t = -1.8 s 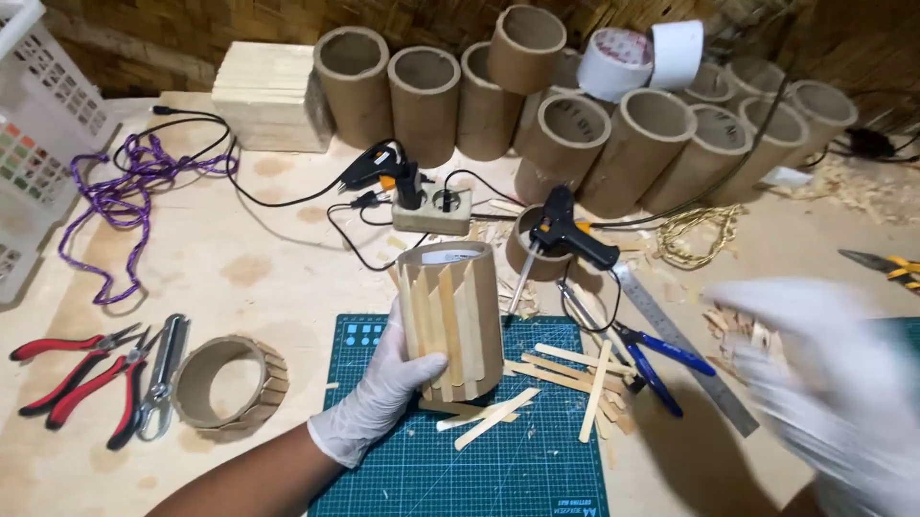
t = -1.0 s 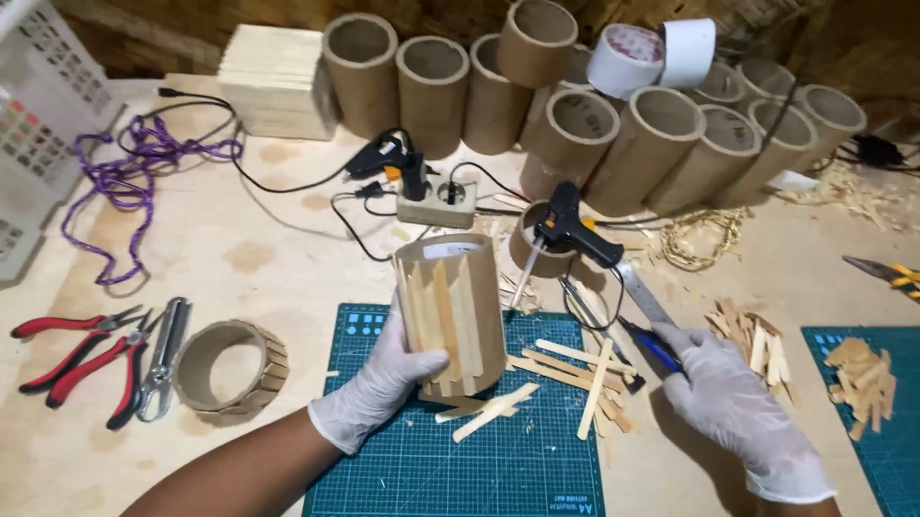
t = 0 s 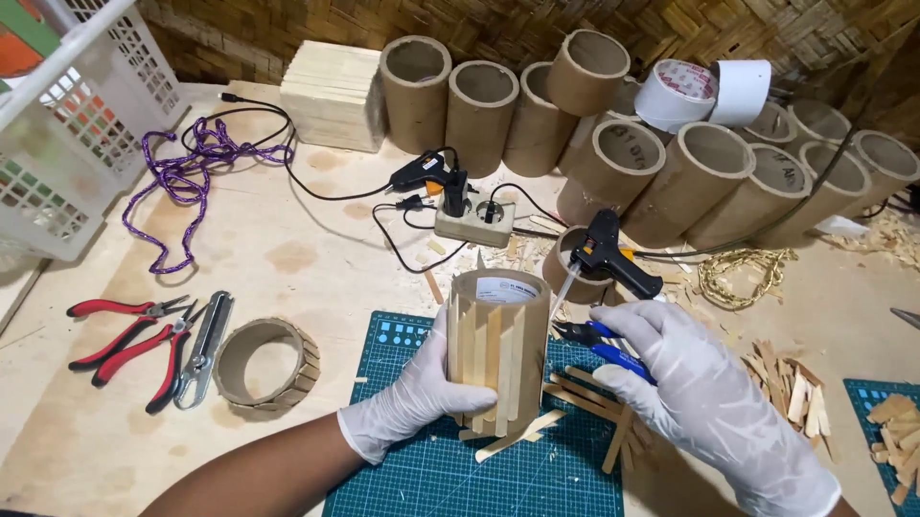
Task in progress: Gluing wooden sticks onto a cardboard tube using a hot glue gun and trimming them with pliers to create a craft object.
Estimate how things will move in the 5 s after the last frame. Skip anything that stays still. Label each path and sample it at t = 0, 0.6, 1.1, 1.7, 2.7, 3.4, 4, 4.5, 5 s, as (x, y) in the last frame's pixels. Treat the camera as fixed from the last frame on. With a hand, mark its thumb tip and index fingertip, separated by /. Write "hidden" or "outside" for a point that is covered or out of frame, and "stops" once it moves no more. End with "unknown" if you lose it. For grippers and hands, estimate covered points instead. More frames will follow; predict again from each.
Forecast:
tall cardboard tube clad with wooden sticks: (497, 349) (508, 358) (511, 357) (511, 357) (512, 355) (502, 349) (507, 353) (505, 357) (521, 370)
blue-handled cutting pliers: (604, 345) (589, 375) (595, 376) (597, 382) (575, 379) (610, 336) (602, 346) (599, 352) (614, 335)
left hand: (493, 394)/(477, 299) (512, 418)/(478, 286) (520, 418)/(496, 288) (517, 422)/(496, 287) (511, 427)/(488, 287) (502, 410)/(477, 281) (507, 409)/(486, 280) (502, 420)/(478, 288) (503, 422)/(501, 298)
right hand: (603, 371)/(593, 313) (582, 408)/(587, 336) (588, 413)/(592, 336) (591, 416)/(605, 344) (570, 400)/(599, 353) (601, 361)/(597, 308) (595, 371)/(591, 317) (594, 366)/(600, 327) (610, 358)/(593, 327)

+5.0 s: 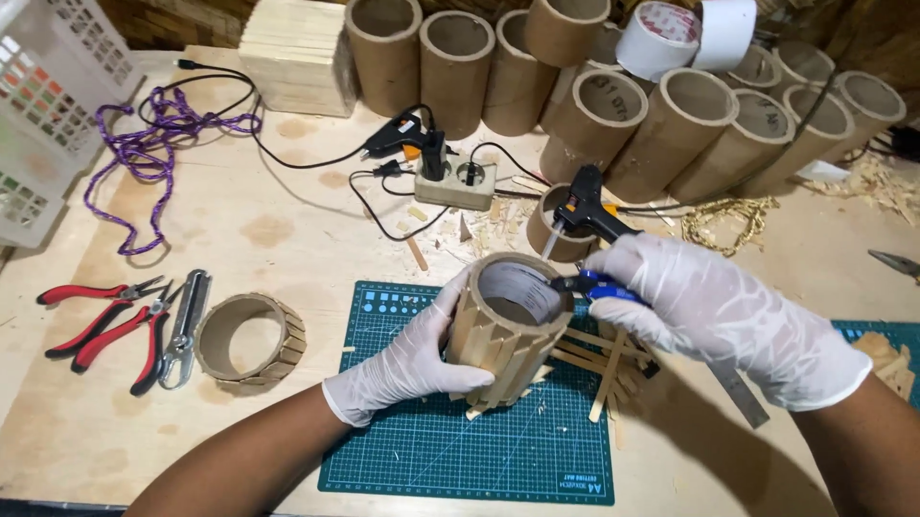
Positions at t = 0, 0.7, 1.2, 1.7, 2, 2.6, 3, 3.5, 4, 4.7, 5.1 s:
tall cardboard tube clad with wooden sticks: (509, 327) (493, 305) (497, 307) (499, 302) (497, 299) (498, 301) (498, 302) (493, 292) stops
blue-handled cutting pliers: (599, 287) (586, 309) (583, 312) (576, 323) (568, 325) (565, 326) (569, 325) (563, 332) (559, 327) (556, 326) (546, 326)
left hand: (493, 378)/(486, 258) (490, 357)/(466, 248) (500, 367)/(471, 251) (510, 368)/(460, 256) (504, 367)/(459, 254) unknown
right hand: (596, 310)/(579, 280) (585, 335)/(577, 274) (575, 339)/(574, 280) (566, 352)/(580, 287) (565, 361)/(566, 286) (561, 338)/(587, 291) (562, 355)/(588, 318) (556, 358)/(584, 314) (554, 352)/(579, 299) (555, 351)/(575, 292) (551, 335)/(573, 301)

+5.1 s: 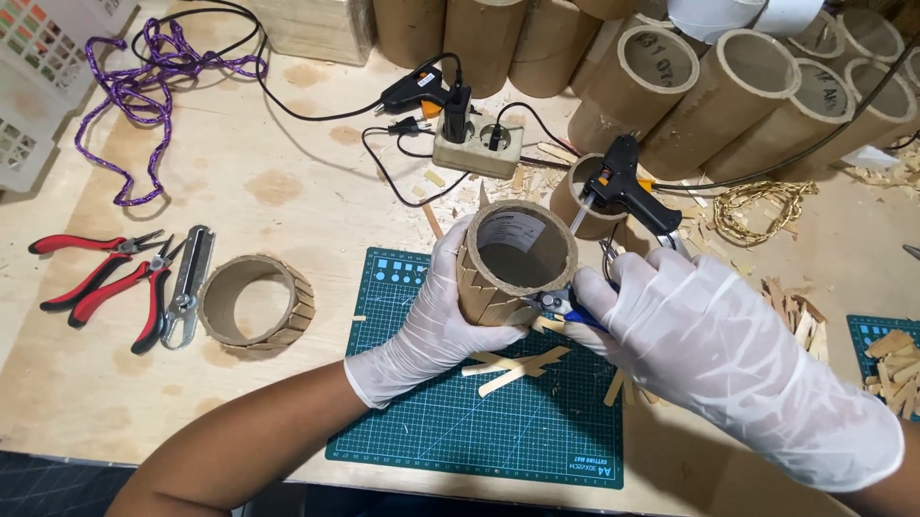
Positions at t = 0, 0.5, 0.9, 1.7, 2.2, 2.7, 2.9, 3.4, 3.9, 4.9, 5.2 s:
blue-handled cutting pliers: (571, 306) (595, 300) (582, 312) (572, 321) (572, 324) (596, 321) (594, 325) (587, 321) (579, 317) (599, 316) (590, 314)
right hand: (574, 315)/(602, 282) (587, 328)/(603, 282) (576, 332)/(598, 277) (570, 336)/(594, 287) (570, 326)/(597, 293) (587, 343)/(605, 291) (584, 344)/(604, 290) (578, 341)/(598, 289) (571, 337)/(610, 299) (581, 338)/(608, 284) (578, 335)/(610, 283)

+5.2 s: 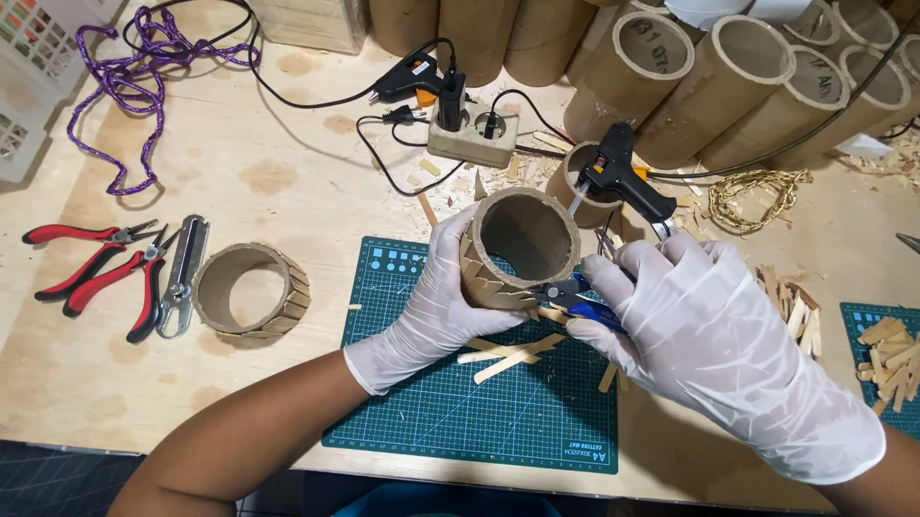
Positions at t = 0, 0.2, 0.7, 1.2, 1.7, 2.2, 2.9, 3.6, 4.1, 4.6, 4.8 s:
tall cardboard tube clad with wooden sticks: (519, 248) (517, 248) (516, 249) (519, 251) (519, 250) (484, 251) (472, 280) (501, 253) (481, 260) stops
blue-handled cutting pliers: (584, 299) (581, 299) (576, 301) (579, 300) (614, 290) (745, 331) (705, 379) (714, 372) stops
black hot glue gun with long glue stick: (621, 171) (621, 171) (621, 171) (621, 171) (621, 171) (621, 171) (621, 171) (621, 171) (614, 167) (645, 168) (649, 231)
left hand: (530, 320)/(480, 208) (531, 318)/(480, 208) (531, 319)/(477, 209) (528, 321)/(475, 209) (530, 320)/(476, 208) (483, 285)/(454, 202) (424, 255)/(482, 233) (440, 255)/(475, 189) (480, 274)/(476, 212) (479, 284)/(455, 204) (476, 284)/(454, 207)
right hand: (573, 322)/(605, 270) (570, 323)/(602, 271) (571, 314)/(603, 268) (567, 310)/(610, 283) (600, 317)/(610, 265) (722, 341)/(740, 310) (668, 379)/(690, 327) (497, 337)/(551, 215) (616, 216)/(640, 149) (626, 214)/(652, 164) (621, 275)/(616, 281)

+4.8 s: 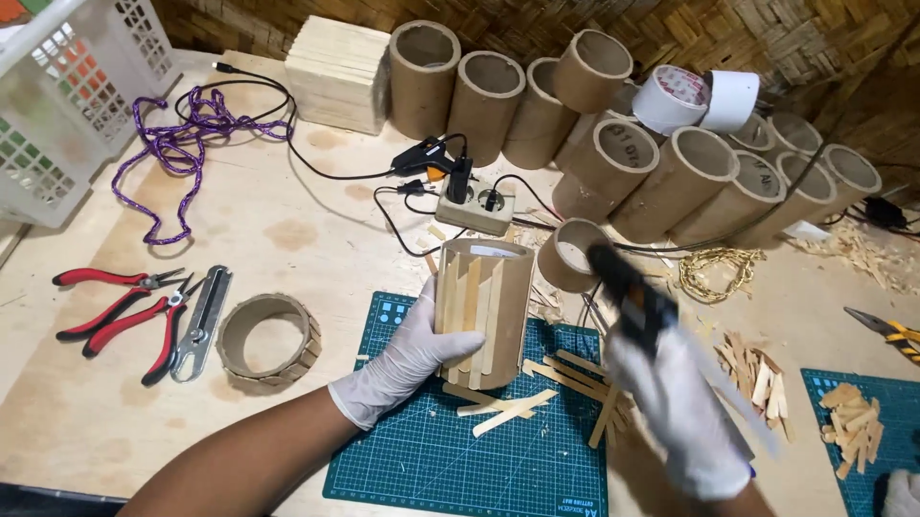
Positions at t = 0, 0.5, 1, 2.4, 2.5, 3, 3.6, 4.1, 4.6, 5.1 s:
black hot glue gun with long glue stick: (632, 296) (557, 383) (555, 384) (554, 389) (553, 390) (557, 384) (549, 383) (547, 390) (543, 392) (539, 390)
left hand: (484, 337)/(462, 268) (477, 328)/(459, 266) (487, 332)/(463, 265) (475, 324)/(462, 265) (474, 324)/(461, 267) (475, 326)/(461, 270) (475, 326)/(460, 267) (472, 325)/(458, 270) (467, 323)/(453, 269) (463, 319)/(448, 265)
right hand: (610, 333)/(605, 338) (547, 414)/(542, 427) (548, 411)/(541, 422) (587, 407)/(555, 403) (585, 399)/(557, 401) (547, 425)/(542, 433) (550, 421)/(544, 418) (556, 420)/(542, 399) (536, 427)/(539, 446) (536, 426)/(541, 448)

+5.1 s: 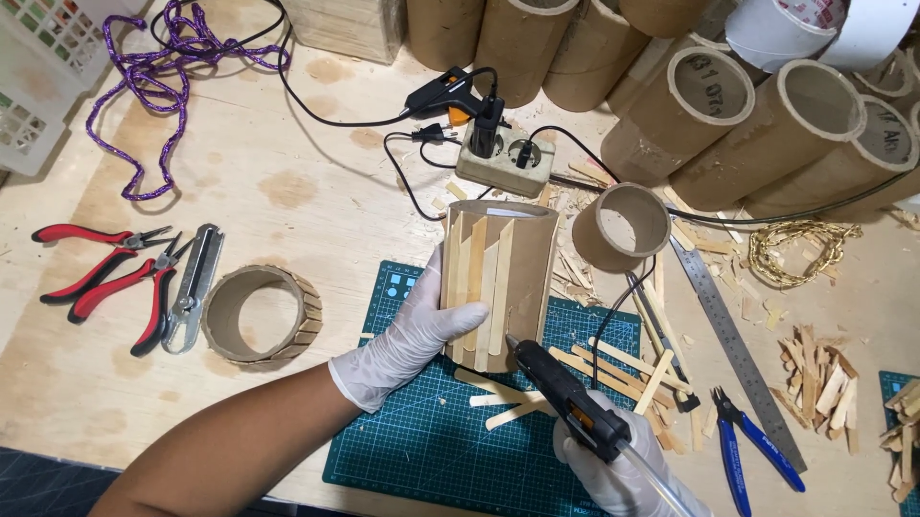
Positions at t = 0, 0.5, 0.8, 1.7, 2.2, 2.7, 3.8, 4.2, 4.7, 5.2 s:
black hot glue gun with long glue stick: (569, 398) (569, 399) (571, 404) (670, 224) stops
flat wooden craft stick: (525, 409) (525, 409) (525, 409) (525, 409) (525, 409) (528, 403) (527, 332) (519, 328) (516, 325) (515, 320)
right hand: (562, 431)/(565, 451) (561, 433)/(564, 438) (581, 432)/(569, 427) (707, 271)/(713, 205) (684, 416)/(668, 365) (561, 391)/(560, 374) (552, 299)/(543, 280) (533, 293)/(527, 280) (524, 285)/(521, 275) (525, 271)/(510, 255)

